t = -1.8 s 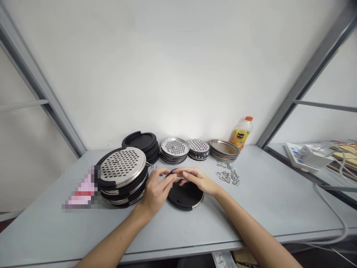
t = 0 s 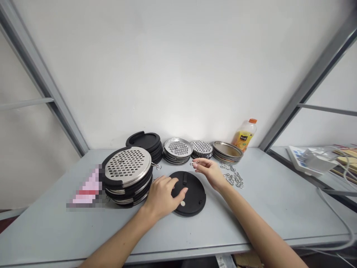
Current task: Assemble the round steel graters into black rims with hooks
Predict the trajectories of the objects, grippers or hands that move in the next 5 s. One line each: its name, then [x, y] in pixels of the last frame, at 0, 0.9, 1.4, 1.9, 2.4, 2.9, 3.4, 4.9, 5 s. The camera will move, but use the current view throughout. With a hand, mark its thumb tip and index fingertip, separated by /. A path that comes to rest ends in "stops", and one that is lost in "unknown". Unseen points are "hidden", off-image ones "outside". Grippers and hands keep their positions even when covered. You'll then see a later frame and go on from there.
small metal hook: [192, 163] [181, 173] [181, 175] [183, 178] [182, 177] [186, 169] [189, 165] [183, 170] [183, 169]
left hand: [184, 188]/[180, 183] [176, 176]/[179, 177] [178, 178]/[180, 175] [179, 180]/[183, 176] [179, 180]/[182, 176] [180, 181]/[180, 173] [185, 207]/[184, 178] [186, 180]/[183, 169] [186, 180]/[183, 168]
right hand: [193, 165]/[193, 162] [185, 178]/[181, 169] [185, 177]/[180, 175] [185, 178]/[180, 177] [185, 180]/[179, 179] [190, 171]/[184, 170] [192, 164]/[188, 163] [189, 171]/[183, 169] [189, 171]/[183, 169]

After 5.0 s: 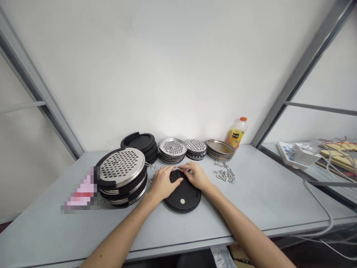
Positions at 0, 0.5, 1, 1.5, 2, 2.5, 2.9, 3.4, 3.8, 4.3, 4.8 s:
left hand: [180, 178]/[177, 167] [179, 177]/[179, 168] [179, 176]/[179, 169] [181, 176]/[179, 170] [181, 176]/[177, 172] [180, 175]/[177, 176] [181, 175]/[181, 173] [181, 176]/[180, 169] [181, 176]/[180, 169] [181, 175]/[180, 170] [181, 173]/[180, 167]

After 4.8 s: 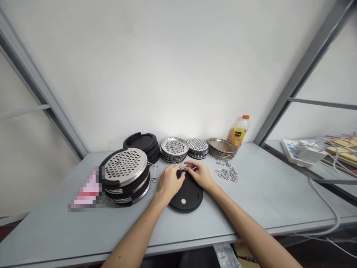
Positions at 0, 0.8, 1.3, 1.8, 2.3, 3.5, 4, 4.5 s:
round steel grater in black rim: [185, 191] [184, 190] [184, 190] [184, 190] [184, 190] [184, 183] [183, 178] [179, 173]
small metal hook: [183, 167] [183, 167] [183, 168] [184, 167] [184, 167] [188, 162] hidden hidden
left hand: [183, 172]/[182, 166] [182, 172]/[182, 167] [183, 175]/[182, 168] [183, 176]/[182, 167] [183, 174]/[183, 167] [184, 204]/[186, 177] [182, 191]/[183, 173] [173, 178]/[176, 169]
right hand: [187, 167]/[183, 164] [188, 167]/[184, 166] [189, 169]/[184, 166] [187, 165]/[184, 163] [188, 166]/[185, 164] [192, 161]/[189, 161] [198, 160]/[190, 156] [188, 173]/[184, 164]

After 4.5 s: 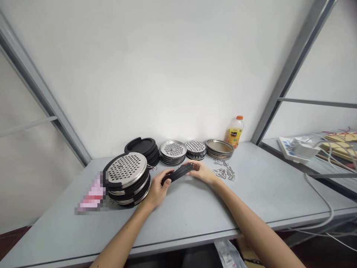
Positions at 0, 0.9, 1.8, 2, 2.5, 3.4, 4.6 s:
round steel grater in black rim: [178, 173] [187, 175] [181, 172] [179, 172] [181, 164] [193, 177] [112, 156]
left hand: [171, 179]/[175, 171] [174, 184]/[184, 176] [171, 179]/[174, 170] [173, 179]/[176, 170] [169, 175]/[161, 160] [175, 185]/[178, 173] [182, 205]/[184, 197]
right hand: [186, 174]/[183, 165] [189, 161]/[184, 163] [197, 165]/[192, 153] [195, 179]/[180, 166] [192, 169]/[190, 163] [202, 181]/[194, 174] [125, 159]/[104, 158]

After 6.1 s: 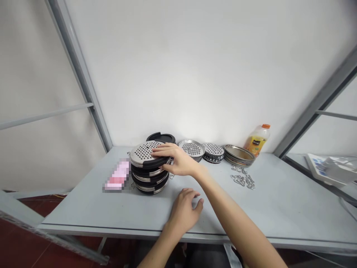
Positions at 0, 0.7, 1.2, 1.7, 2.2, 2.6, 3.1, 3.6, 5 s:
shallow round steel tray: [239, 153] [239, 153] [239, 153] [239, 153] [239, 153] [239, 153] [241, 152] [241, 150] [199, 176]
left hand: [200, 200]/[202, 198] [200, 200]/[202, 197] [201, 199]/[203, 197] [199, 191]/[202, 188] [195, 177]/[198, 172] [193, 175]/[196, 171] [194, 176]/[197, 173] [195, 176]/[198, 174] [203, 190]/[207, 189]
right hand: [165, 164]/[150, 156] [163, 167]/[151, 160] [164, 167]/[153, 158] [214, 162]/[209, 154] [213, 170]/[208, 164] [209, 161]/[205, 152] [236, 159]/[236, 151] [241, 153]/[240, 150] [209, 160]/[208, 160]

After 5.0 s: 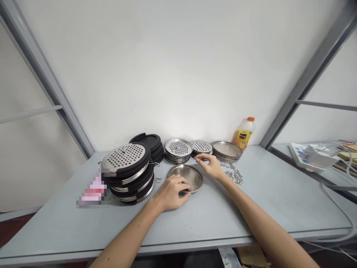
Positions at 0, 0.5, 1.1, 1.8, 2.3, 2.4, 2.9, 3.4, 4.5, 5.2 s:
perforated steel disc: [201, 146] [201, 146] [201, 146] [202, 147] [202, 147] [202, 147] [204, 147] [222, 155] [189, 179] [190, 177]
left hand: [189, 194]/[193, 192] [188, 192]/[188, 180] [188, 191]/[187, 179] [186, 188]/[186, 181] [186, 189]/[187, 183] [186, 189]/[187, 183] [185, 188]/[186, 182] [180, 177]/[181, 168] [175, 174]/[180, 173] [175, 177]/[180, 178]
right hand: [196, 160]/[195, 160] [200, 162]/[198, 155] [204, 160]/[203, 152] [205, 161]/[202, 153] [205, 164]/[202, 154] [205, 164]/[203, 154] [215, 159]/[207, 151] [225, 153]/[224, 155] [202, 179]/[201, 180] [207, 178]/[199, 172]

